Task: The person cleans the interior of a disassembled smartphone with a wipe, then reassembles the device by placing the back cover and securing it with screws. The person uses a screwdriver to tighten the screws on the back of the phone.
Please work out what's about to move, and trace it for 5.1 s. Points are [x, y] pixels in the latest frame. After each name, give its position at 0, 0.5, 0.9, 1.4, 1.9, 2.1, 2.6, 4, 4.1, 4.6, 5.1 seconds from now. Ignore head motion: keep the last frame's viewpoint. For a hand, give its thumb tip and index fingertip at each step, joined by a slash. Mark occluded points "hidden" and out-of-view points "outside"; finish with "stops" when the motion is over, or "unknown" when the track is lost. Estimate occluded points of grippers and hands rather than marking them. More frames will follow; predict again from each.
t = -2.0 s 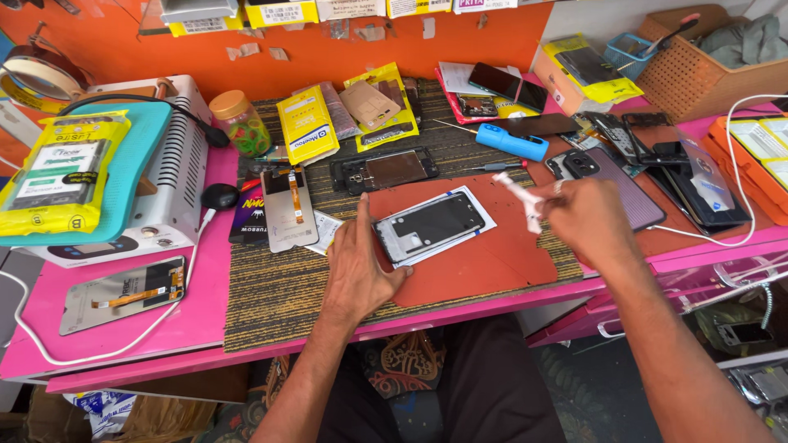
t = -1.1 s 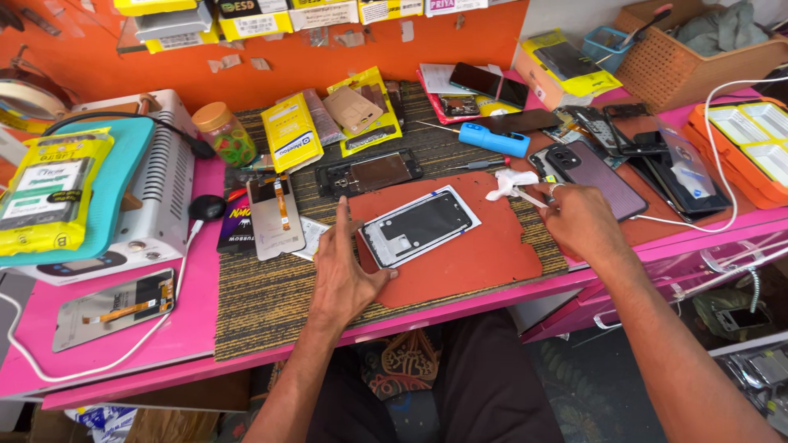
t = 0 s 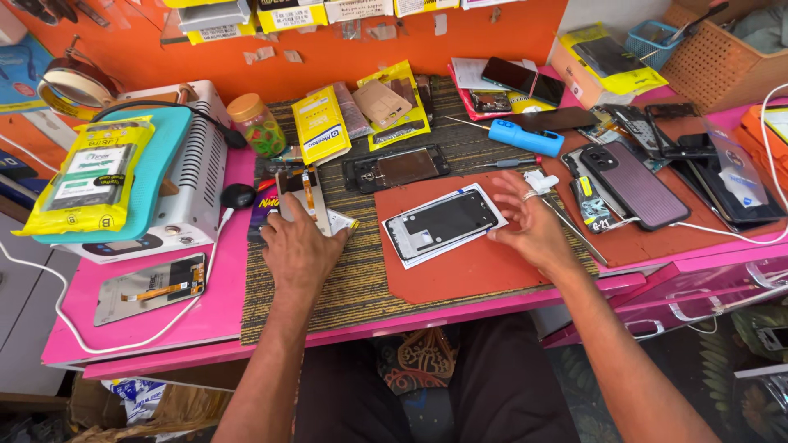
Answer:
smartphone body: [441, 223] [441, 223] [441, 223] [441, 221] [440, 230] [442, 236] [448, 250] [445, 246] [445, 246] [449, 231] [446, 232]
phone display panel with orange flex cable: [304, 201] [309, 192] [481, 219] [513, 180] [491, 176] [496, 174] [457, 172] [458, 224] [459, 228] [463, 228] [457, 232]
left hand: [348, 236]/[284, 196] [322, 213]/[290, 196] [479, 301]/[425, 202] [419, 263]/[369, 177] [443, 231]/[396, 169] [441, 229]/[396, 168] [415, 237]/[407, 181] [425, 236]/[390, 170] [431, 241]/[389, 167] [450, 266]/[384, 163] [449, 276]/[385, 166]
right hand: [487, 238]/[500, 172] [501, 220]/[516, 184] [479, 246]/[479, 199] [523, 240]/[529, 145] [505, 218]/[487, 129] [519, 205]/[490, 135] [471, 205]/[450, 128] [462, 252]/[454, 191] [461, 270]/[451, 201] [473, 295]/[461, 214] [474, 301]/[459, 222]

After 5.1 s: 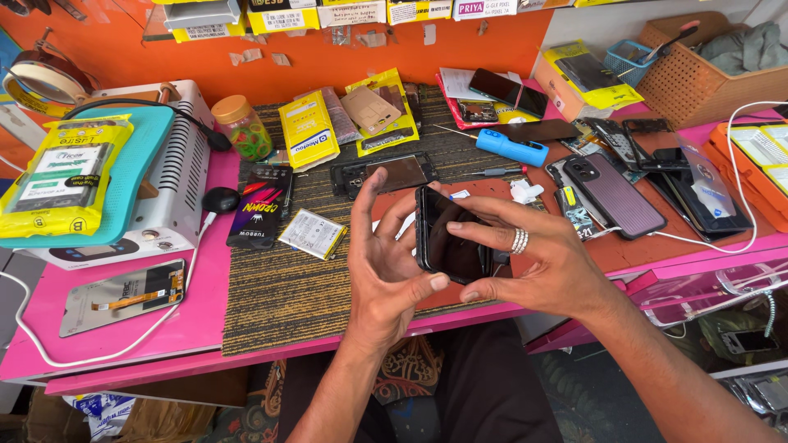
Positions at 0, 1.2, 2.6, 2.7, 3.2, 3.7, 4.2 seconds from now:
smartphone body: [451, 237] [434, 235] [440, 194] [451, 190] [439, 195] [431, 213] [427, 218]
phone display panel with orange flex cable: [454, 237] [437, 234] [443, 194] [453, 189] hidden hidden hidden
left hand: [448, 281]/[381, 169] [443, 278]/[373, 170] [429, 193]/[388, 141] [448, 229]/[437, 157] [438, 156]/[431, 149] [417, 194]/[406, 154] [411, 197]/[402, 155]
right hand: [468, 306]/[455, 227] [453, 310]/[439, 230] [461, 185]/[459, 176] [464, 184]/[462, 175] [493, 170]/[484, 164] [435, 212]/[436, 196] [422, 208]/[417, 186]

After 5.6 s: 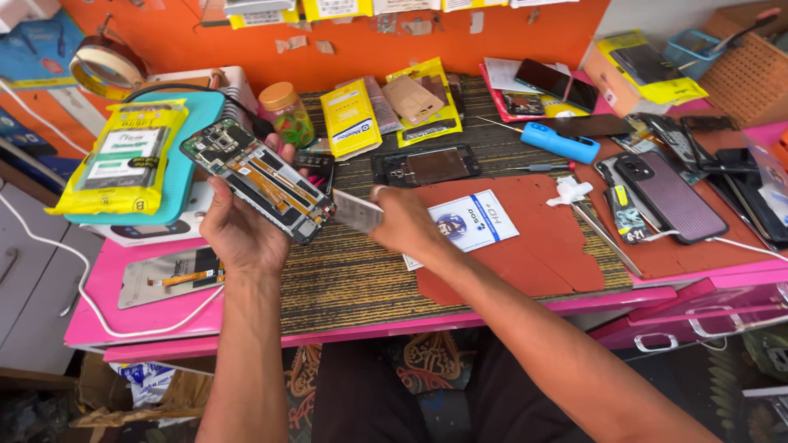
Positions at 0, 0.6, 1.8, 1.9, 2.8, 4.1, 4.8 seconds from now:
smartphone body: [257, 180] [390, 197] [427, 206] stops
white phone battery with yellow edges: [356, 212] [449, 189] [433, 216] stops
white and blue screen protector packet: [465, 225] [465, 225] [465, 225] [465, 225] [534, 219] [507, 212] [507, 212]
left hand: [210, 178]/[247, 138] [350, 174]/[396, 161] [431, 201]/[429, 175] [432, 201]/[429, 175] [429, 196]/[433, 176] [437, 203]/[435, 179] [438, 206]/[438, 179]
right hand: [365, 235]/[375, 215] [461, 186]/[467, 156] [451, 211]/[458, 196] [449, 212]/[457, 197] [478, 197]/[470, 194] [557, 172]/[548, 171] [555, 153]/[575, 141]

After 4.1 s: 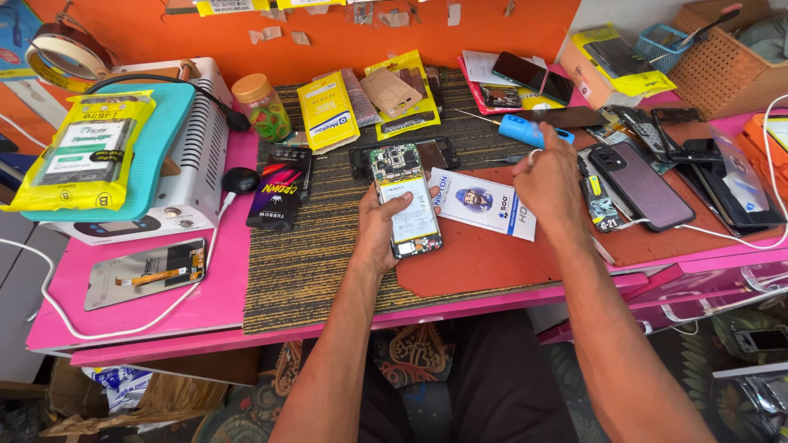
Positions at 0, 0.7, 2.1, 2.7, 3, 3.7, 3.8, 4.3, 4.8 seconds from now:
smartphone body: [405, 201] [401, 202] [406, 205] [420, 197] [428, 195] [459, 196] [456, 198] [457, 205] [451, 216]
white phone battery with yellow edges: [409, 212] [407, 213] [409, 216] [427, 205] [433, 205] [460, 198] [458, 200] [459, 207] [460, 213]
black phone back frame with dotted panel: [428, 154] [428, 154] [428, 154] [428, 154] [428, 154] [428, 154] [428, 154] [428, 154] [406, 153]
white and blue screen protector packet: [481, 203] [481, 203] [483, 215] [560, 120] [567, 126] stops
left hand: [411, 196]/[409, 172] [412, 199]/[412, 172] [411, 200]/[411, 176] [417, 189]/[412, 173] [427, 193]/[416, 175] [426, 232]/[431, 173] [423, 232]/[432, 176] [430, 234]/[413, 167] [390, 186]/[377, 163]
right hand: [529, 163]/[521, 162] [527, 143]/[546, 131] [480, 232]/[483, 182] [469, 168]/[480, 162] [450, 200]/[446, 180] [462, 187]/[449, 176] [459, 190]/[447, 179] [457, 201]/[444, 184] [448, 169]/[444, 167]

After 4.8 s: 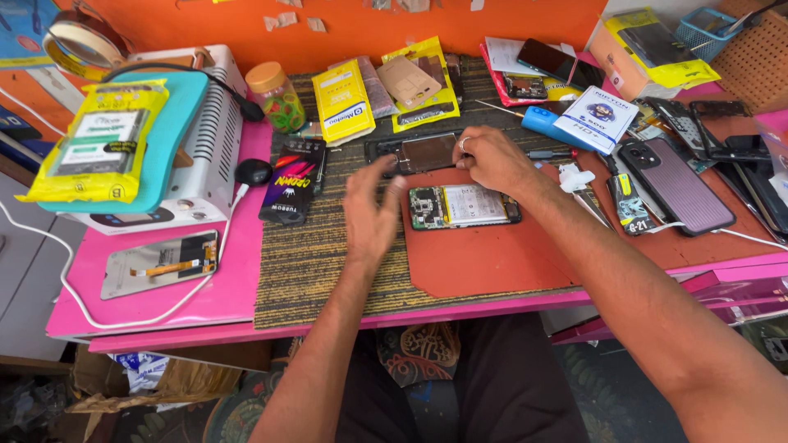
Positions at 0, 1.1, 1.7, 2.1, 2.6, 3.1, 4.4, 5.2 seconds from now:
black phone back frame with dotted panel: [416, 155] [427, 167] [451, 185] [468, 208] [477, 198] [494, 183] [468, 212] [455, 215]
left hand: [403, 181]/[390, 157] [383, 180]/[378, 164] [395, 186]/[396, 172] [415, 202]/[404, 197] [402, 189]/[408, 180] [422, 231]/[437, 216] [410, 207]/[402, 201] [423, 228]/[413, 191]
right hand: [464, 164]/[460, 162] [465, 149]/[467, 146] [504, 158]/[500, 150] [509, 185]/[509, 179] [526, 179]/[525, 176] [544, 171]/[545, 165] [511, 191]/[510, 185] [510, 195]/[508, 182]

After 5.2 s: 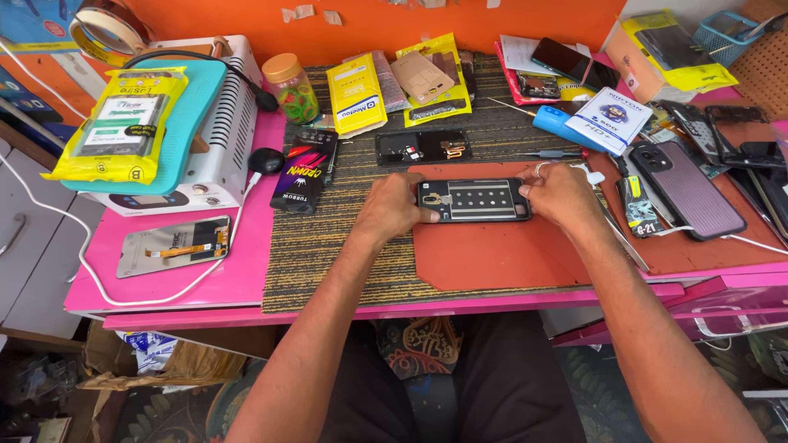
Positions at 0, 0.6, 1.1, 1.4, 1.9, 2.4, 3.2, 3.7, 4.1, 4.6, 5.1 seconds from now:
smartphone body: [473, 204] [476, 203] [478, 205] [480, 204] [474, 199] [466, 192] [462, 201] [456, 206] [466, 199] [475, 200] [464, 197]
black phone back frame with dotted panel: [473, 201] [476, 200] [478, 201] [481, 201] [475, 197] [467, 188] [462, 197] [457, 204] [467, 197] [476, 197] [465, 195]
left hand: [435, 220]/[426, 183] [437, 221]/[424, 185] [437, 225]/[428, 182] [438, 225]/[429, 175] [436, 219]/[428, 172] [432, 196]/[431, 171] [427, 199]/[431, 172] [426, 192]/[431, 193] [463, 213]/[460, 176] [454, 205]/[459, 190] [451, 201]/[459, 186]
right hand: [523, 191]/[521, 179] [523, 191]/[522, 180] [521, 186]/[524, 180] [523, 181]/[523, 180] [529, 174]/[520, 172] [527, 199]/[519, 189] [500, 211]/[506, 192] [494, 219]/[497, 190] [494, 205]/[491, 188] [486, 204]/[486, 185] [477, 198]/[476, 192]

